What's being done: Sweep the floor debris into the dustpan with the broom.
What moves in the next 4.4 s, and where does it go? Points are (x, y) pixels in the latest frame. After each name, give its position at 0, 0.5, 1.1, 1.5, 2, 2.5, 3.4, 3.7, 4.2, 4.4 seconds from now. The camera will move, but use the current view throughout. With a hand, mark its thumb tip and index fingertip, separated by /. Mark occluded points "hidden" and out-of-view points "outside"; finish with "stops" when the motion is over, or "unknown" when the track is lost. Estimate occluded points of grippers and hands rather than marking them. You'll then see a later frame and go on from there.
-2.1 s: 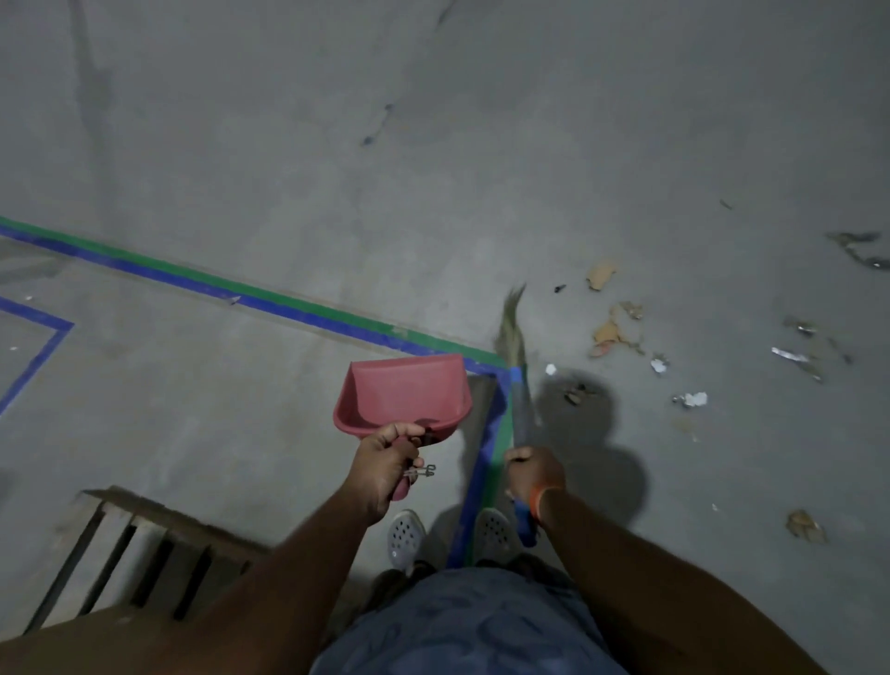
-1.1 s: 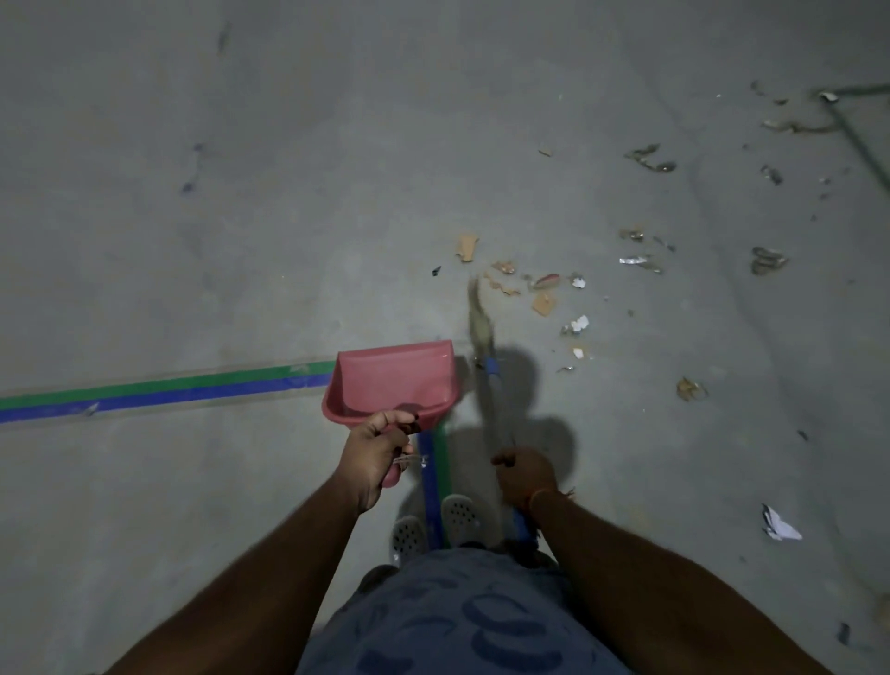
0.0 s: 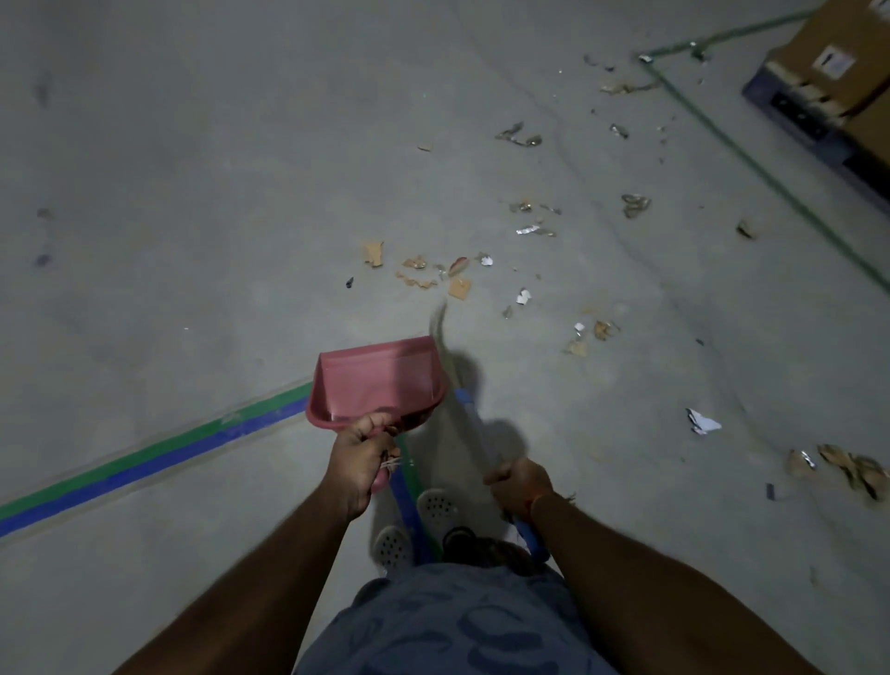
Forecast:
red plastic dustpan: (377, 383) (411, 399) (302, 396) (304, 353) (375, 259) (377, 213) (313, 132) (296, 121) (293, 106) (319, 92)
grass broom with blue and grey handle: (470, 412) (576, 451) (402, 378) (380, 370) (485, 285) (490, 226) (462, 186) (406, 152) (353, 162) (409, 150)
small metal keys: (394, 462) (426, 488) (383, 450) (355, 426) (413, 322) (410, 278) (331, 188) (323, 175) (322, 154) (344, 140)
tan cardboard scrap: (374, 253) (374, 253) (374, 253) (374, 253) (374, 253) (374, 253) (482, 130) (554, 222) stops
square cardboard scrap: (459, 288) (459, 288) (459, 288) (459, 288) (485, 270) (532, 300) stops
left hand: (388, 449)/(401, 430) (414, 469)/(426, 457) (330, 461)/(338, 446) (334, 412)/(341, 399) (397, 314)/(401, 298) (393, 268)/(400, 252) (323, 181)/(331, 165) (310, 164)/(316, 153) (308, 145)/(313, 135) (332, 132)/(337, 123)
right hand: (497, 483)/(489, 484) (545, 525)/(540, 519) (448, 468)/(439, 460) (410, 419)/(402, 418) (467, 332)/(467, 336) (484, 295)/(478, 294) (426, 226)/(427, 233) (404, 206)/(403, 209) (380, 200)/(370, 203) (416, 187)/(410, 192)

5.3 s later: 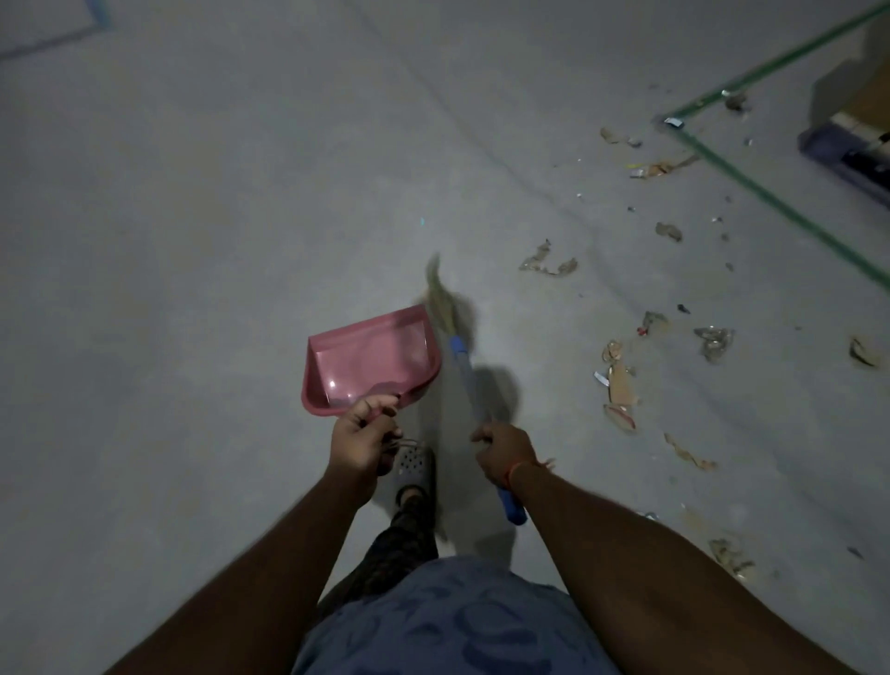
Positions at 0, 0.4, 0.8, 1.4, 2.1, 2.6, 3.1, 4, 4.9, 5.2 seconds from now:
red plastic dustpan: (371, 362) (358, 266) (394, 224) (488, 137) (496, 90) (455, 41) (486, 24) outside outside outside
grass broom with blue and grey handle: (466, 369) (449, 318) (543, 274) (564, 238) (556, 142) (492, 111) (599, 103) (650, 91) (642, 20) (668, 9)
small metal keys: (402, 444) (376, 339) (406, 293) (491, 202) (496, 145) (459, 89) (485, 65) (568, 6) outside outside
left hand: (390, 425)/(397, 409) (365, 325)/(374, 312) (396, 278)/(405, 268) (481, 188)/(489, 180) (489, 133)/(499, 126) (453, 79)/(460, 72) (480, 56)/(487, 52) outside outside outside
right hand: (485, 455)/(471, 440) (448, 382)/(439, 374) (491, 334)/(493, 331) (543, 271)/(540, 279) (548, 206)/(540, 202) (496, 146)/(489, 151) (548, 130)/(552, 134) (601, 110)/(599, 114) (606, 30)/(604, 39) (613, 21)/(616, 29)

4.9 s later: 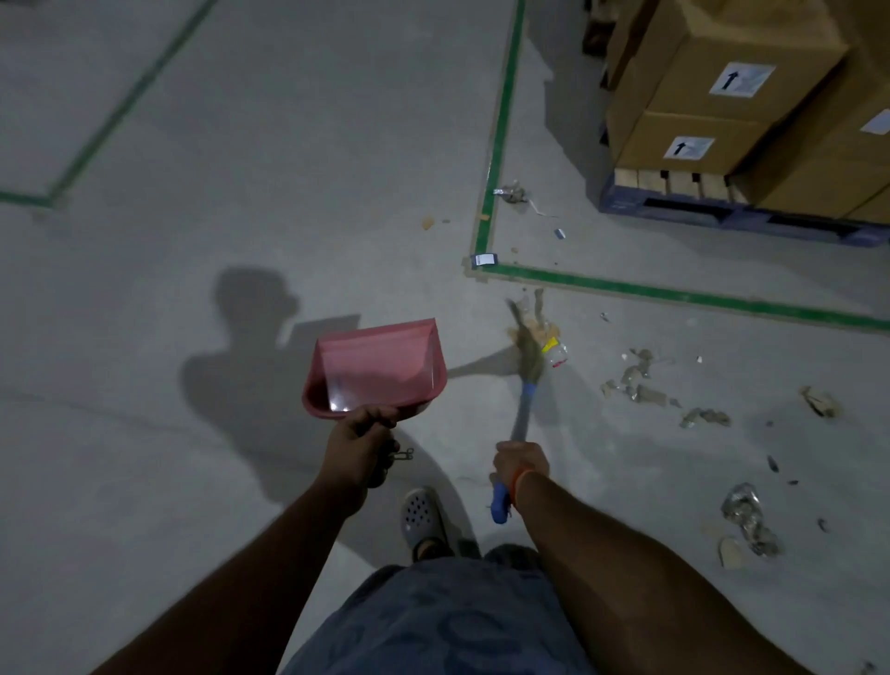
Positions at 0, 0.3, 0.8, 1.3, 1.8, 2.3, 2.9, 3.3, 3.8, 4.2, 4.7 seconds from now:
red plastic dustpan: (375, 369) (370, 347) (357, 278) (389, 203) (385, 159) (339, 117) (396, 139) (410, 138) (397, 90) (391, 54) (421, 73)
grass broom with blue and grey handle: (527, 398) (567, 388) (454, 289) (528, 269) (495, 197) (393, 168) (491, 227) (528, 236) (455, 129) (446, 111) (509, 151)
small metal keys: (400, 454) (398, 432) (381, 353) (404, 267) (397, 217) (341, 169) (386, 192) (401, 195) (391, 143) (377, 99) (401, 115)
crumpled clear tape wad: (513, 193) (513, 193) (513, 193) (513, 193) (513, 193) (513, 193) (513, 193) (513, 193) (513, 193) (513, 193) (566, 168)
left hand: (386, 432)/(394, 422) (380, 413)/(389, 400) (365, 336)/(374, 326) (390, 252)/(399, 243) (384, 202)/(393, 194) (333, 155)/(342, 149) (384, 178)/(392, 173) (402, 180)/(408, 174) (389, 131)/(395, 121) (376, 90)/(384, 85) (402, 108)/(409, 101)
right hand: (497, 456)/(494, 453) (504, 448)/(506, 440) (450, 356)/(444, 347) (480, 298)/(480, 299) (460, 251)/(456, 239) (378, 206)/(375, 203) (447, 260)/(448, 252) (466, 270)/(469, 263) (427, 182)/(425, 176) (416, 137)/(416, 132) (466, 168)/(472, 162)

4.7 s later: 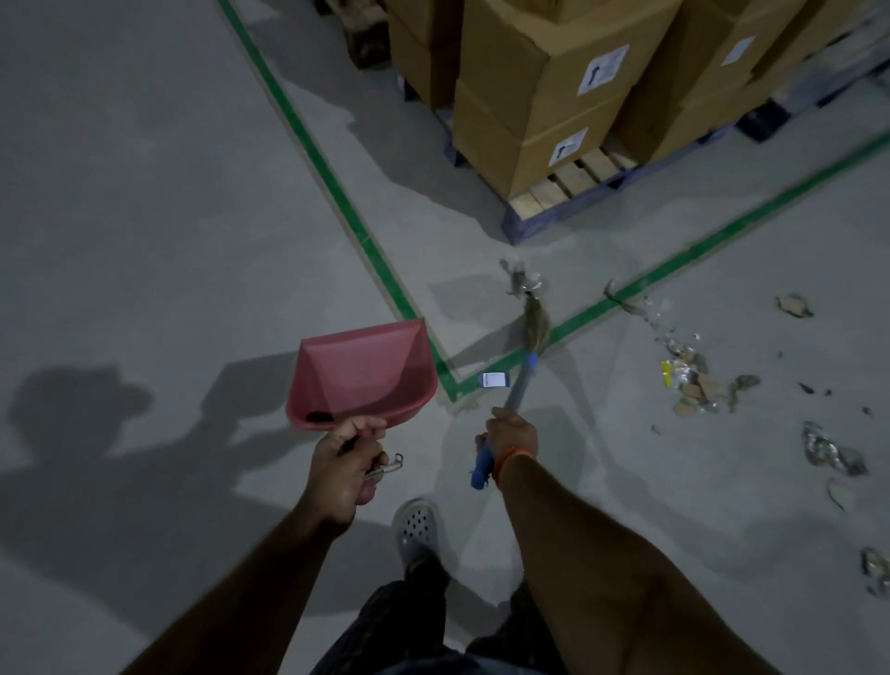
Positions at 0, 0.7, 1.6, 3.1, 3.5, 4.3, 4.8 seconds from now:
red plastic dustpan: (362, 374) (490, 454) (600, 367) (802, 334) (818, 350) (867, 380) (812, 425)
grass broom with blue and grey handle: (527, 372) (562, 488) (658, 394) outside (858, 422) outside (849, 560)
small metal keys: (389, 465) (521, 557) (595, 464) (806, 430) (817, 443) (852, 472) (786, 510)
crumpled clear tape wad: (521, 280) (771, 321) stops
left hand: (376, 447)/(383, 434) (509, 530)/(515, 517) (600, 439)/(609, 428) (796, 408)/(804, 395) (805, 423)/(825, 411) (844, 445)/(863, 440) (786, 485)/(804, 482)
right hand: (492, 429)/(489, 412) (595, 598)/(574, 579) (657, 495)/(638, 475) (845, 443)/(836, 433) (852, 524)/(826, 501) outside outside/(840, 646)

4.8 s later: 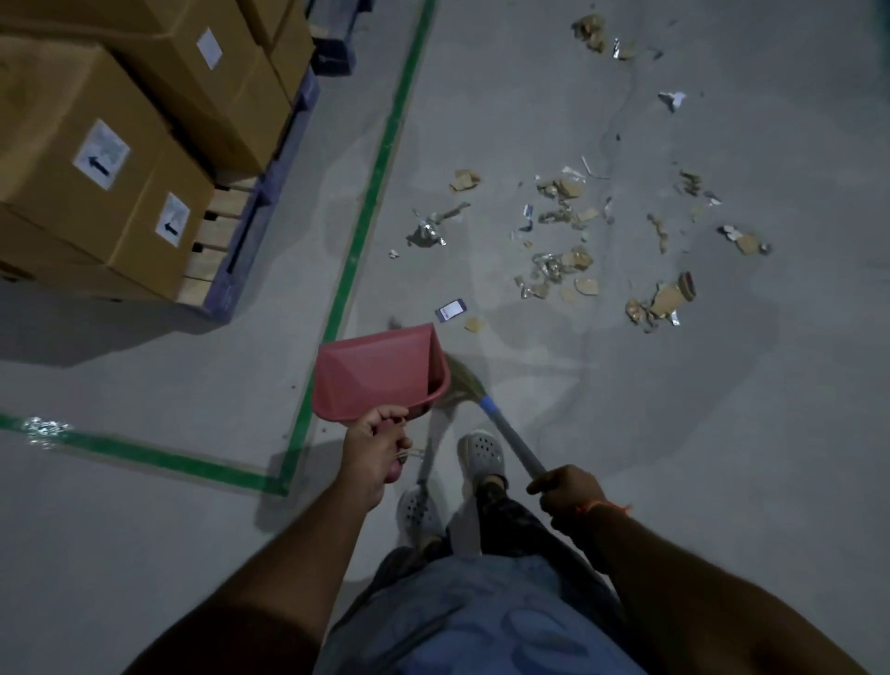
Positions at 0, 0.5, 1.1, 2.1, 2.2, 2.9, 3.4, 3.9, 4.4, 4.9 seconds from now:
red plastic dustpan: (380, 374) (388, 319) (371, 258) (345, 104) (350, 94) outside outside outside outside outside
grass broom with blue and grey handle: (501, 422) (558, 312) (449, 299) (443, 156) (445, 155) (507, 32) outside (569, 53) (513, 109) (522, 36)
small metal keys: (409, 454) (425, 399) (400, 334) (365, 164) (365, 154) (408, 40) outside outside outside outside
left hand: (399, 434)/(406, 421) (407, 384)/(416, 367) (396, 313)/(399, 300) (358, 155)/(363, 136) (360, 145)/(366, 125) (399, 30)/(410, 17) outside outside outside outside
right hand: (550, 505)/(528, 493) (555, 405)/(543, 392) (500, 356)/(484, 355) (460, 214)/(450, 214) (460, 205)/(450, 204) (492, 92)/(489, 89) (508, 61)/(507, 54) (501, 74)/(510, 72) (460, 112)/(462, 106) (463, 62)/(470, 55)

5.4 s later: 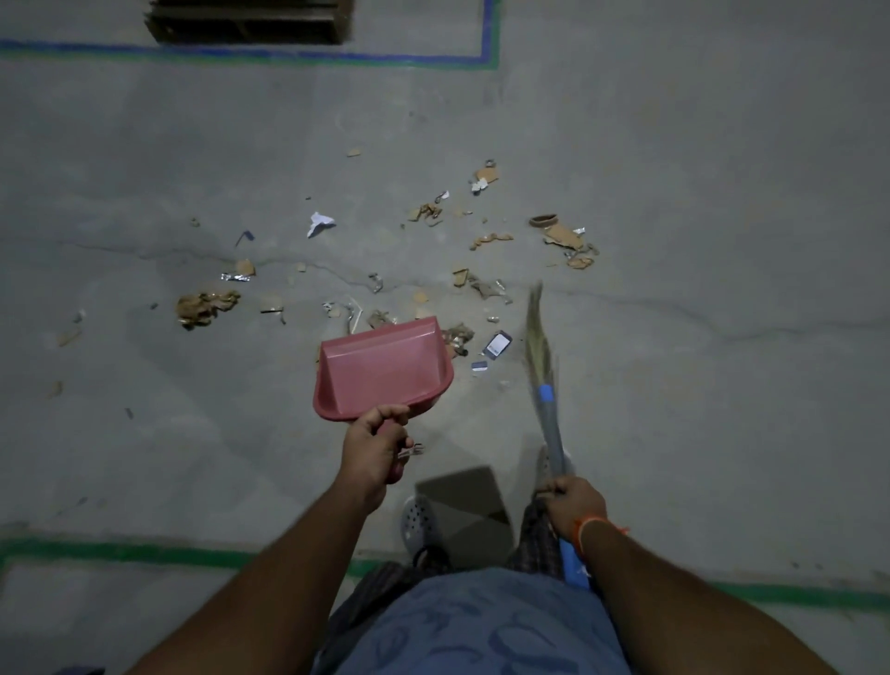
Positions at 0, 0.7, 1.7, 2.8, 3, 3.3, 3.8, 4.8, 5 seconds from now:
red plastic dustpan: (382, 370) (342, 412) (155, 398) (350, 245) (366, 223) (393, 208) (472, 168) (459, 105) (479, 104)
grass broom with blue and grey handle: (549, 413) (456, 424) (257, 437) (491, 308) (482, 300) (445, 288) (587, 225) (512, 154) (574, 155)
small metal keys: (410, 450) (377, 495) (183, 480) (361, 321) (380, 295) (409, 279) (475, 236) (476, 160) (499, 160)
left hand: (399, 434)/(408, 418) (363, 479)/(368, 462) (171, 464)/(178, 444) (351, 304)/(361, 291) (369, 281)/(379, 268) (398, 264)/(407, 251) (468, 220)/(478, 208) (466, 149)/(474, 138) (488, 149)/(495, 138)
right hand: (547, 505)/(537, 497) (496, 540)/(475, 525) (274, 491)/(260, 485) (468, 372)/(461, 364) (473, 361)/(466, 361) (486, 335)/(463, 329) (564, 293)/(554, 283) (542, 225)/(527, 220) (585, 221)/(568, 216)

